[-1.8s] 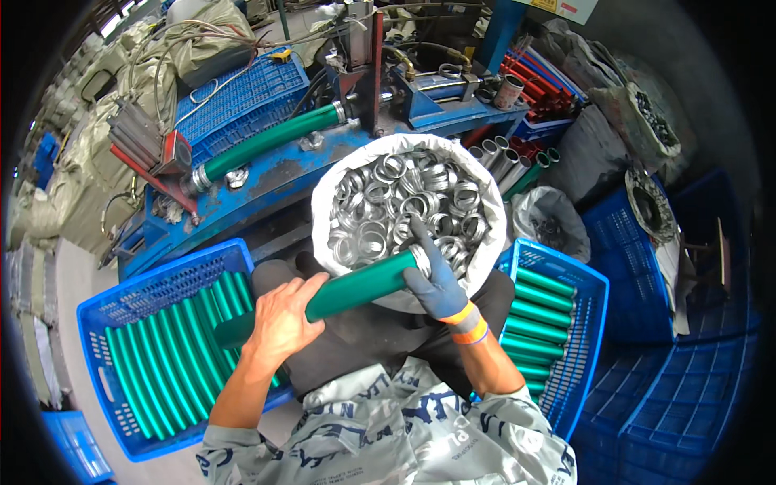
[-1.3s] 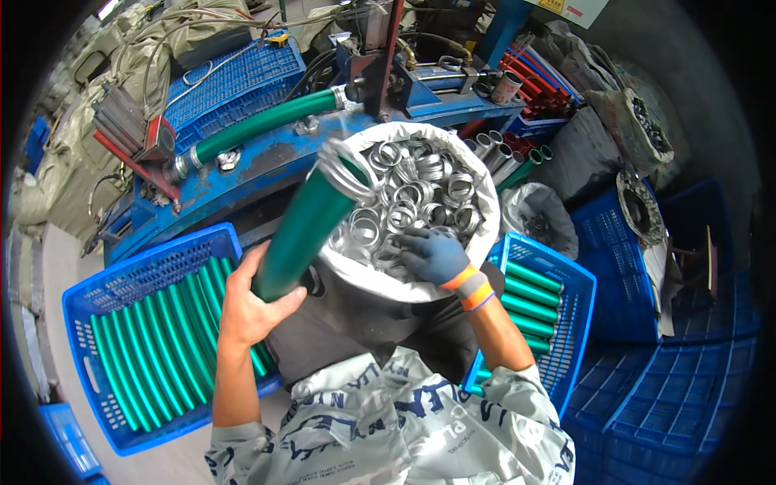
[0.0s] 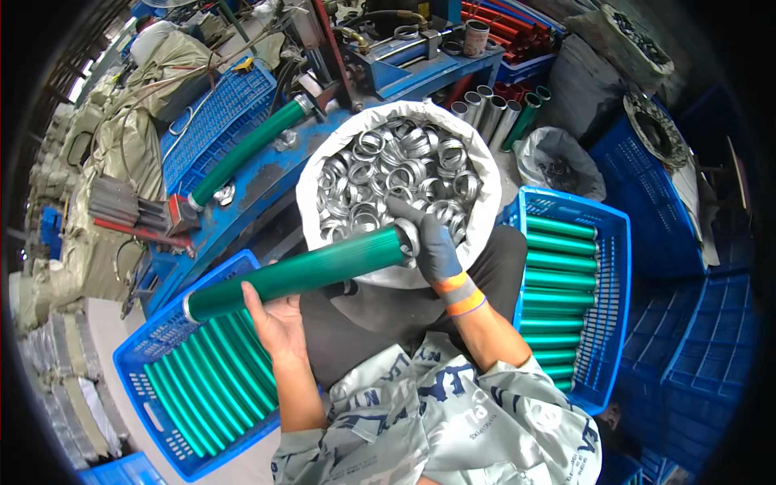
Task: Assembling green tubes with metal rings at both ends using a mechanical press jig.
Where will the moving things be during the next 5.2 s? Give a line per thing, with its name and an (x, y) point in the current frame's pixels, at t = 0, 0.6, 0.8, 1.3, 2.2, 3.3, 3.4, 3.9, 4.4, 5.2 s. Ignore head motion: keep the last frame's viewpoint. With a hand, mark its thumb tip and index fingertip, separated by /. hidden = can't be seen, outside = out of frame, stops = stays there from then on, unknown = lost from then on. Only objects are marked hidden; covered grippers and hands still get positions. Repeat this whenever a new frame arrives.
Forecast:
green metal tube: (242, 149) (242, 149) (242, 149) (235, 155) (504, 49) (502, 122) (500, 122) (629, 263) (558, 348) hidden
green metal tube: (297, 274) (288, 273) (279, 268) (230, 270) (235, 151) (243, 153) (243, 153) (253, 147) (244, 151) (244, 151)
silver threaded ring: (189, 308) (188, 315) (192, 312) (147, 322) (169, 208) (183, 205) (182, 205) (197, 194) (195, 198) (191, 203)
silver threaded ring: (407, 240) (385, 231) (354, 225) (254, 205) (287, 93) (292, 103) (292, 103) hidden hidden (301, 106)
left hand: (243, 286)/(259, 267) (250, 286)/(260, 267) (236, 282)/(254, 264) (210, 290)/(218, 271) (223, 155)/(231, 155) (242, 145)/(248, 153) (242, 145)/(247, 152) (249, 145)/(256, 146) (259, 164)/(263, 167) (274, 352)/(249, 358)
right hand: (414, 219)/(394, 200) (371, 247)/(386, 194) (371, 251)/(385, 197) (269, 140)/(272, 102) (438, 163)/(446, 125) (458, 215)/(465, 176) (457, 215)/(460, 176) (590, 275)/(600, 262) (542, 338)/(536, 350) (460, 240)/(460, 219)

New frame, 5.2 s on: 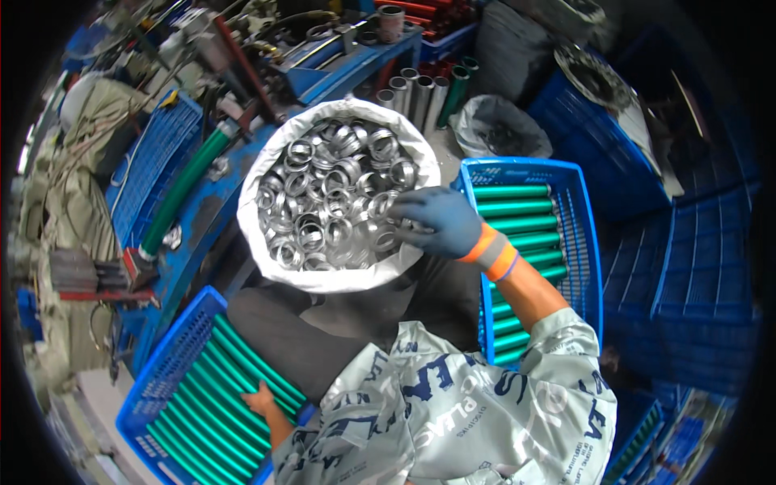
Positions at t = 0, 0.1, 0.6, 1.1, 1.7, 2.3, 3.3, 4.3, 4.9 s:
green metal tube: (249, 388) (242, 388) (231, 300) (275, 325) (275, 312) (256, 315) (248, 314) (232, 309) (229, 308)
silver threaded ring: hidden hidden (354, 252) (354, 260) (320, 245) (171, 356) (177, 377) stops
silver threaded ring: hidden hidden hidden hidden hidden (355, 235) (330, 247) (296, 238) (292, 235)
left hand: (262, 379)/(241, 391) (262, 378)/(243, 386) (234, 333)/(207, 305) (281, 346)/(271, 302) (280, 344)/(257, 308) (216, 331)/(227, 311) (224, 330)/(230, 310) (213, 329)/(223, 306) (208, 328)/(219, 304)
right hand: (409, 230)/(405, 209) (396, 249)/(391, 233) (359, 278)/(346, 224) (344, 283)/(335, 222) (362, 215)/(345, 191) (372, 209)/(344, 204) (316, 273)/(316, 209) (285, 259)/(280, 205) (280, 252)/(277, 202)

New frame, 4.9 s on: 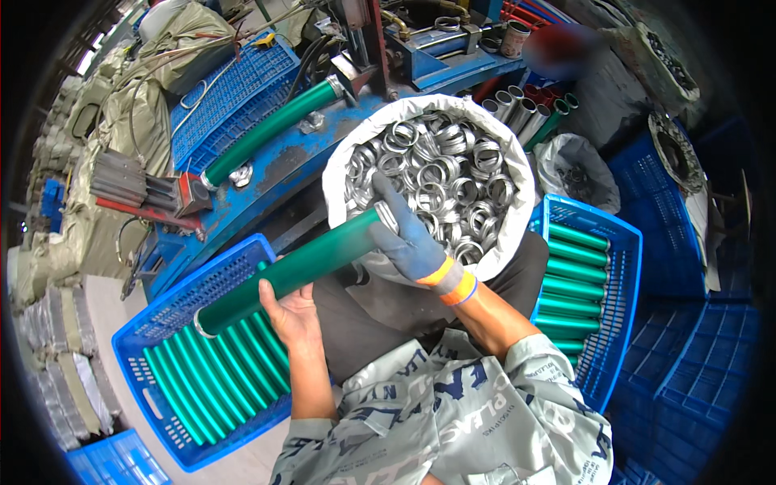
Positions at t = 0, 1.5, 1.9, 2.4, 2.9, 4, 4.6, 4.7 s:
green metal tube: (267, 130) (590, 76) (602, 148) (613, 189) (568, 366) hidden hidden hidden
green metal tube: (293, 272) (252, 123) (257, 130) stops
green metal tube: hidden hidden hidden hidden hidden (270, 337) (245, 268) (309, 265)
silver threaded ring: (207, 181) hidden (645, 14) (646, 69) (622, 355) hidden hidden hidden
silver threaded ring: (336, 86) hidden (508, 272) (545, 300) (516, 370) hidden hidden hidden
silver threaded ring: (202, 324) (177, 182) (192, 182) (195, 183) hidden (198, 187) stops
silver threaded ring: (387, 218) (328, 64) (322, 80) (323, 80) hidden (327, 88) stops
left hand: (259, 284)/(276, 261) (247, 129)/(259, 128) (250, 130)/(262, 135) (250, 130)/(266, 136) (251, 129)/(270, 137) (285, 327)/(274, 342) (264, 296)/(244, 279) (293, 301)/(276, 269)
right hand: (371, 232)/(379, 179) (538, 161)/(523, 120) (559, 235)/(544, 183) (592, 250)/(585, 234) (562, 361)/(557, 372) (433, 267)/(431, 249) (455, 215)/(439, 224) (463, 224)/(439, 220)

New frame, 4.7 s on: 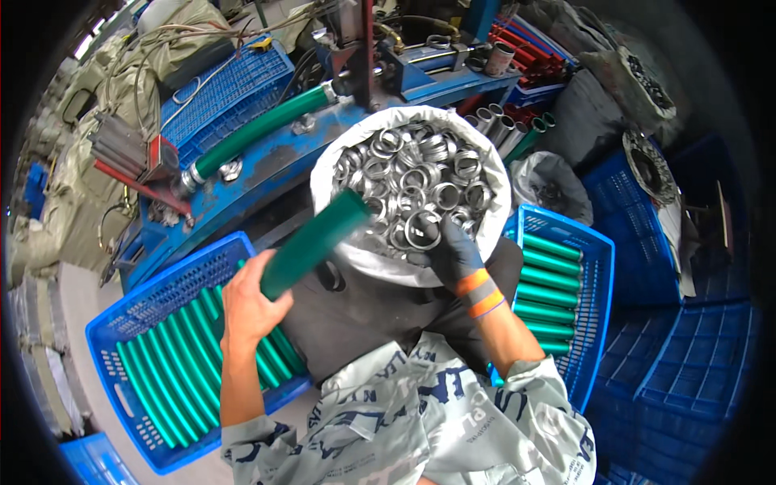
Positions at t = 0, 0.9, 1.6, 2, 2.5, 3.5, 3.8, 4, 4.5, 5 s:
green metal tube: (259, 126) (259, 126) (259, 126) (259, 126) (259, 126) (259, 126) (247, 116) (249, 46) (606, 150) (643, 262)
green metal tube: (301, 252) (323, 299) (225, 288) (298, 271) (293, 266) (237, 254) (234, 254) (261, 211) (258, 130) (273, 130)
silver threaded ring: (195, 173) (195, 173) (195, 173) (195, 173) (195, 173) (195, 173) (181, 155) (157, 29) (671, 52) (720, 206)
silver threaded ring: (330, 93) (330, 93) (330, 93) (330, 93) (330, 93) (330, 93) (327, 77) (367, 110) (502, 251) (556, 303)
silver threaded ring: (423, 230) (416, 254) (111, 238) (193, 291) (190, 310) (179, 315) (173, 314) (182, 261) (191, 181) (205, 175)
silver threaded ring: hidden hidden hidden (424, 219) (399, 220) (301, 194) (305, 193) (349, 167) (330, 88) (343, 93)
left hand: (282, 287)/(269, 254) (315, 320)/(314, 280) (254, 303)/(246, 261) (260, 273)/(281, 258) (255, 275)/(275, 256) (209, 282)/(227, 262) (214, 273)/(227, 257) (241, 221)/(253, 210) (249, 123)/(260, 130) (265, 127)/(274, 135)
right hand: (447, 219)/(424, 217) (401, 275)/(406, 213) (444, 198)/(445, 173) (448, 205)/(406, 187) (393, 230)/(389, 180) (289, 114)/(286, 91) (292, 110)/(285, 85) (329, 99)/(340, 52) (552, 238)/(533, 207) (604, 289)/(609, 277)

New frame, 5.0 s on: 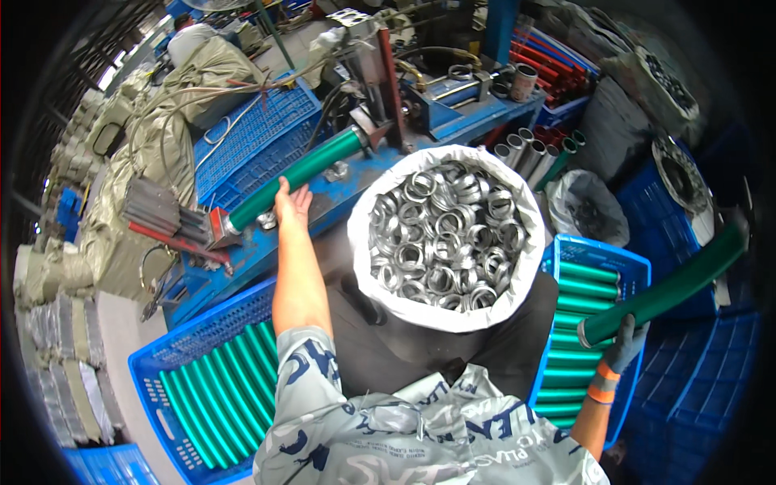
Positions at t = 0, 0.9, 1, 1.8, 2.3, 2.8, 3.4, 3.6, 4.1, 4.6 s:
green metal tube: (667, 291) (548, 382) (553, 384) (561, 374) hidden hidden hidden hidden hidden hidden
green metal tube: hidden hidden hidden hidden hidden (302, 356) (286, 347) (280, 331) (360, 344) (356, 351)
silver threaded ring: (741, 228) (593, 377) (597, 379) hidden hidden hidden hidden hidden hidden hidden
silver threaded ring: (584, 333) (506, 381) (511, 383) hidden hidden hidden hidden hidden hidden hidden
silver threaded ring: hidden hidden hidden hidden hidden hidden hidden hidden (460, 274) (441, 298)
left hand: (285, 176)/(296, 181) (247, 306)/(249, 304) (256, 315)/(255, 315) (294, 342)/(289, 339) (282, 356)/(267, 354) (303, 354)/(297, 360) (309, 344)/(289, 341) (305, 350)/(278, 330) (356, 362)/(355, 319) (356, 365)/(355, 323)
right hand: (630, 320)/(635, 307) (543, 377)/(539, 386) (559, 376)/(557, 382) (612, 348)/(616, 346) (552, 344)/(567, 333) (525, 255)/(522, 233) (435, 282)/(433, 269) (446, 273)/(443, 261) (475, 263)/(453, 249) (430, 316)/(431, 261)

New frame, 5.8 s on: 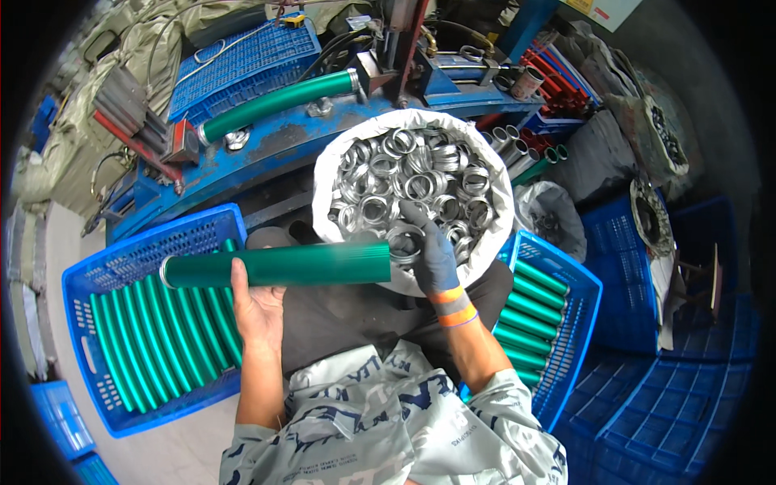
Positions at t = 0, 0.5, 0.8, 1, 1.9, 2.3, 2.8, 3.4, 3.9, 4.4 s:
green metal tube: (276, 101) (276, 101) (276, 101) (276, 101) (276, 101) (276, 101) (263, 112) (523, 48) (599, 198) (599, 335)
green metal tube: (276, 267) (275, 267) (273, 267) (271, 266) (277, 264) (266, 254) (209, 252) (282, 118) (272, 106) (258, 99)
silver threaded ring: (202, 135) (202, 135) (202, 135) (202, 135) (202, 135) (202, 135) (201, 143) outside (668, 108) (669, 318)
silver threaded ring: (354, 80) (354, 80) (354, 80) (354, 80) (354, 80) (354, 80) (341, 82) (419, 173) (499, 286) (521, 344)
silver threaded ring: (166, 272) (159, 285) (156, 285) (156, 287) (164, 280) (171, 280) (139, 301) (181, 146) (195, 138) (188, 136)
silver threaded ring: (405, 244) (396, 243) (396, 248) (391, 247) (395, 246) (361, 229) (296, 198) (391, 103) (356, 84) (324, 72)
left hand: (233, 263)/(253, 249) (241, 269)/(251, 253) (243, 269)/(250, 253) (247, 266)/(253, 253) (245, 268)/(258, 250) (221, 261)/(243, 247) (199, 260)/(206, 249) (272, 119)/(270, 120) (268, 97)/(269, 112) (254, 92)/(262, 106)
right hand: (421, 239)/(401, 209) (393, 252)/(395, 201) (367, 278)/(388, 204) (364, 274)/(391, 202) (367, 273)/(395, 207) (374, 212)/(400, 156) (310, 96)/(306, 65) (454, 133)/(478, 100) (546, 260)/(543, 234) (564, 340)/(575, 337)

